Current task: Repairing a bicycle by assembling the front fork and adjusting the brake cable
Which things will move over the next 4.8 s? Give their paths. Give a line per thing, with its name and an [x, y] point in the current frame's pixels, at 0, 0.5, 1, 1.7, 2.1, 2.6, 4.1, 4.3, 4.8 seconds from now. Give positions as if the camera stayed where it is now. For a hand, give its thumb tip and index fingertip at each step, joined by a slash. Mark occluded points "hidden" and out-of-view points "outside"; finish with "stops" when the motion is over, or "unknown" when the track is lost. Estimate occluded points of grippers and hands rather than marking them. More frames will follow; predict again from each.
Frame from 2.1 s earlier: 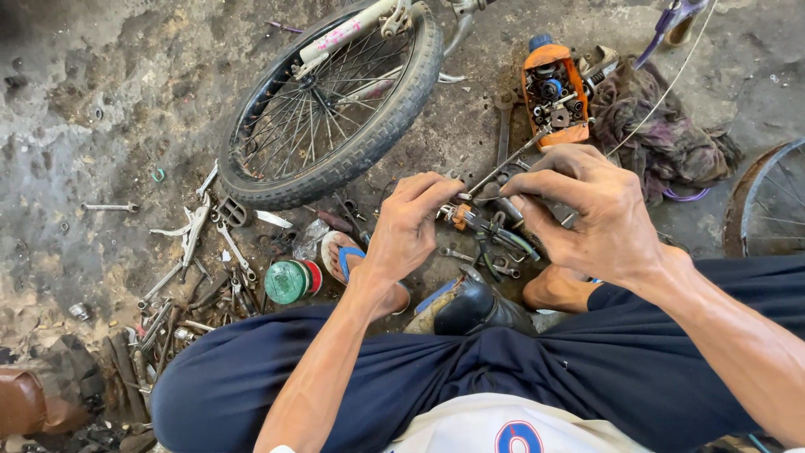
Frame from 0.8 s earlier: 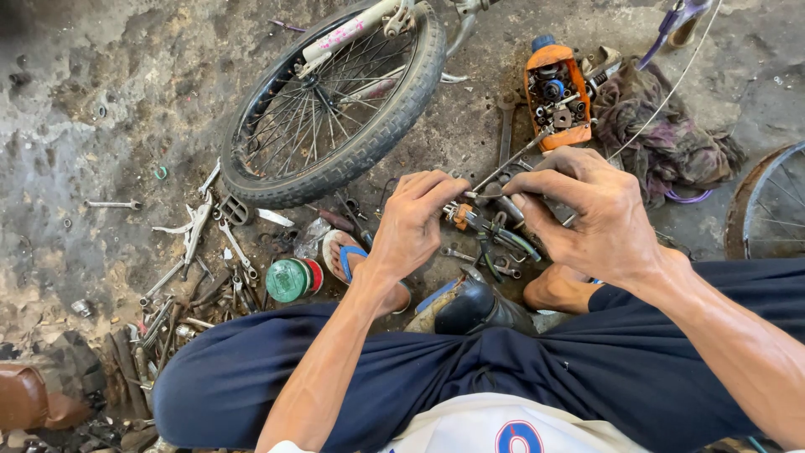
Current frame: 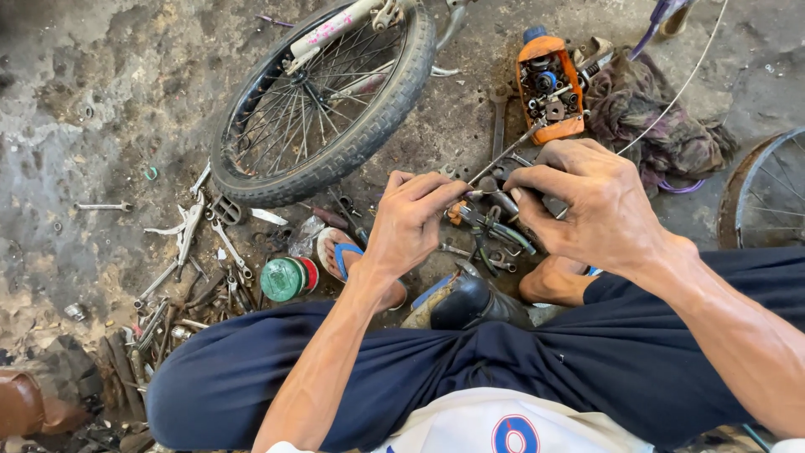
thin steel brake cable: [675, 98] [673, 102] [670, 105] [666, 106] [669, 103] [679, 100] [672, 106] [671, 102] [660, 104]
purple cable housing: hidden [375, 206] [373, 194] [371, 227] [384, 190] [385, 187] [390, 247] [392, 209] [388, 205]
left hand: [443, 209]/[465, 188] [452, 212]/[468, 191] [464, 210]/[474, 193] [474, 208]/[472, 200] [479, 210]/[484, 193] [487, 199]/[490, 189] [490, 204]/[487, 194] [482, 204]/[494, 185] [490, 197]/[500, 193]
right hand: [527, 200]/[514, 180] [529, 197]/[515, 181] [521, 204]/[512, 189] [525, 200]/[519, 188] [519, 206]/[513, 192] [525, 194]/[521, 183] [523, 195]/[523, 183] [521, 200]/[517, 188] [518, 191]/[515, 197]

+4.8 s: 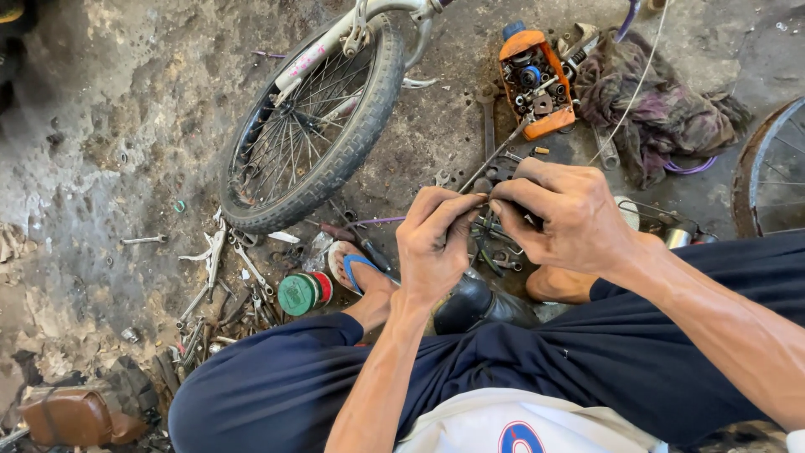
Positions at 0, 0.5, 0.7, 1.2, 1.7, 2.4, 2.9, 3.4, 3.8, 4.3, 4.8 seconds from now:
thin steel brake cable: [638, 91] [636, 95] [650, 91] [637, 93] [633, 95] [621, 95] [603, 101] [616, 101] [587, 99] [611, 94] [567, 112]
purple cable housing: [374, 221] [370, 242] [369, 241] [367, 224] [369, 243] [371, 252] [351, 249] [366, 248] [364, 248] [367, 240] [367, 265]
left hand: [475, 203]/[484, 199] [476, 197]/[478, 201] [477, 203]/[478, 202] [471, 213]/[474, 208] [475, 216]/[477, 211] [478, 220]/[472, 218] [478, 215]/[472, 226] [469, 233]/[469, 222] [478, 209]/[476, 223] [470, 210]/[472, 211] [483, 206]/[477, 217]
right hand: [501, 195]/[498, 201] [504, 192]/[502, 199] [502, 197]/[502, 204] [495, 205]/[485, 205] [485, 204]/[480, 203] [500, 209]/[494, 210] [498, 210]/[500, 217] [508, 223]/[496, 212] [506, 214]/[515, 227] [505, 202]/[501, 200] [513, 207]/[513, 220]

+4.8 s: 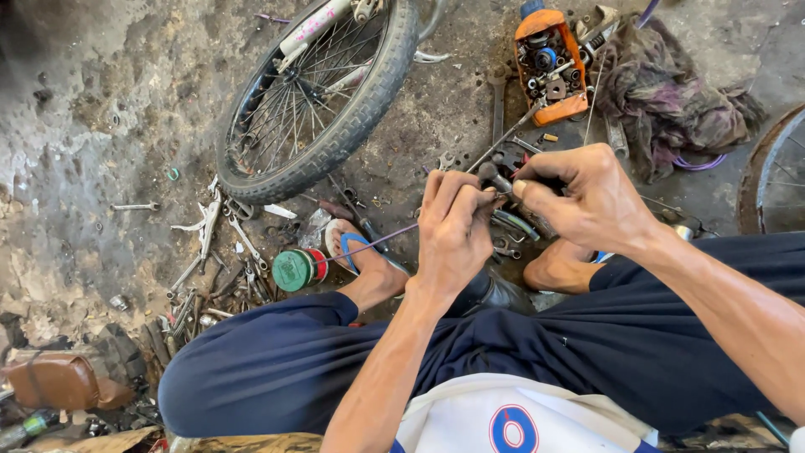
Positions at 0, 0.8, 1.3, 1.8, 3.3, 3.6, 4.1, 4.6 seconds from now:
thin steel brake cable: [595, 94] [608, 83] [652, 62] [657, 58] [633, 49] [646, 22] outside [489, 58]
purple cable housing: [374, 243] [382, 195] [361, 233] [361, 234] [353, 193] [237, 215] [292, 151] [291, 102]
left hand: [499, 188]/[492, 200] [503, 194]/[506, 187] [491, 190]/[485, 191] [487, 195]/[492, 183] [510, 174]/[513, 160] [504, 156]/[501, 150] [458, 83]/[458, 93] [450, 69]/[448, 76]
right hand: [529, 192]/[527, 205] [531, 184]/[539, 190] [545, 182]/[537, 172] [541, 177]/[530, 166] [553, 160]/[547, 150] [555, 139]/[544, 126] [517, 81]/[513, 76] [508, 54]/[507, 55]

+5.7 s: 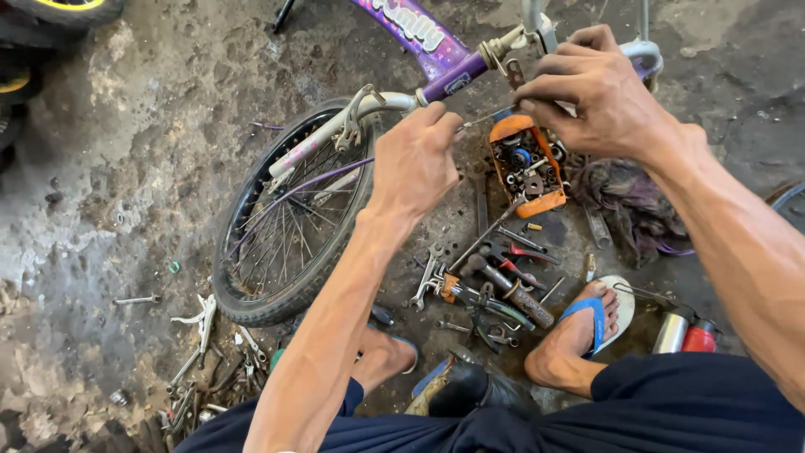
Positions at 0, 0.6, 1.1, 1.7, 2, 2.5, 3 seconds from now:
thin steel brake cable: [491, 116] [502, 71] [526, 46] hidden hidden hidden hidden
purple cable housing: [314, 180] [348, 147] [363, 130] [391, 100] [393, 93] [385, 145] [452, 155]
left hand: [447, 133]/[459, 124] [486, 95]/[492, 90] [489, 60]/[490, 64] [522, 23]/outside [527, 19]/outside [557, 7]/[556, 4] [368, 206]/[387, 217]
right hand: [527, 110]/[514, 108] [517, 84]/[504, 82] [554, 37]/[540, 32] [578, 13]/[567, 14] unknown

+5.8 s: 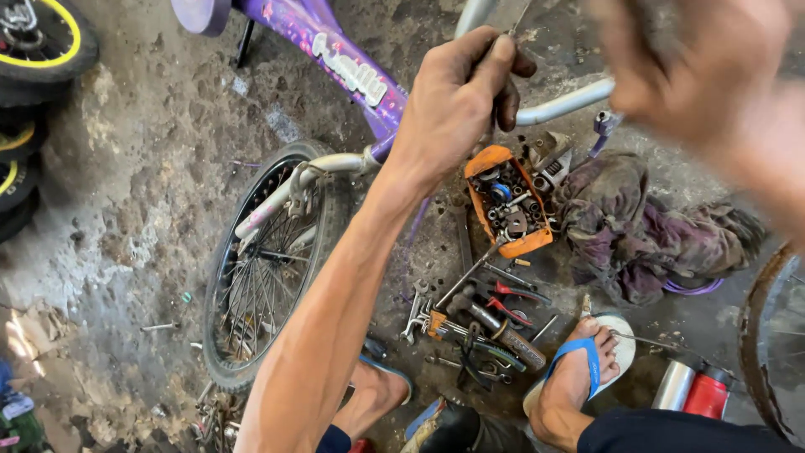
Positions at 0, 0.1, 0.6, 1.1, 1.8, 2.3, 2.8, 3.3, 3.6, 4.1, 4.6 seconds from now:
thin steel brake cable: [521, 18] [517, 20] [467, 285] [438, 445] outside outside [454, 432] [455, 428] [470, 419] [496, 403] [508, 384]
purple cable housing: [419, 220] [445, 218] [516, 224] [498, 350] [521, 275] [524, 227] [501, 212] [503, 211] [555, 189] [614, 171] [635, 181]
left hand: [511, 49]/[530, 73] [509, 44]/[534, 67] [400, 309]/[411, 304] [417, 440]/[441, 432] outside outside [455, 440]/[455, 444] [454, 437]/[454, 440] [455, 437]/[455, 436] [496, 420]/[495, 421] [492, 422]/[491, 420]
right hand: [571, 43]/[579, 29] [541, 168]/[540, 113] [487, 233]/[479, 234] [526, 263]/[512, 266] [527, 254]/[519, 253] [532, 237]/[522, 235] [503, 223]/[506, 229] [501, 232]/[498, 233] [520, 230]/[515, 228] [617, 163]/[604, 155] [664, 159]/[649, 146]

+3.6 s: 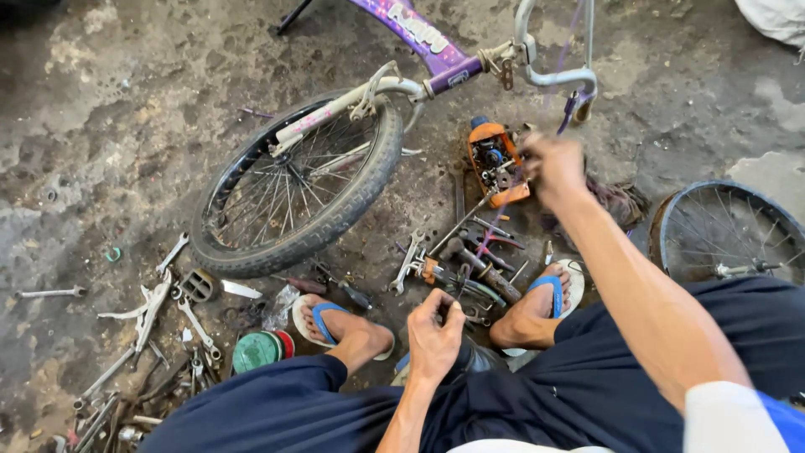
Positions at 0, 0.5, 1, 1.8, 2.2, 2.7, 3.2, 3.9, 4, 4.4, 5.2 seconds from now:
thin steel brake cable: [473, 291] [494, 276] [507, 255] [503, 269] [500, 271] [507, 278] [494, 269] [498, 279] [498, 279] [497, 276] [499, 254]
purple cable housing: [543, 116] [568, 132] [582, 135] [557, 67] [566, 77] [569, 99] [560, 156] [559, 180] [553, 182] [543, 170] [550, 161]
left hand: [458, 310]/[457, 313] [494, 292]/[492, 295] [491, 291]/[489, 293] [496, 310]/[493, 311] [488, 311]/[488, 306] [496, 321]/[495, 320] [476, 312]/[474, 315] [474, 256]/[482, 247] [496, 247]/[502, 240] [505, 267]/[508, 256] [503, 269]/[507, 259]
right hand: [517, 149]/[511, 152] [571, 126]/[563, 121] [598, 119]/[590, 111] outside outside outside/[596, 3] [542, 172]/[532, 177] [525, 232]/[515, 231] [511, 252]/[503, 250] [488, 298]/[482, 295] [498, 286]/[491, 278]

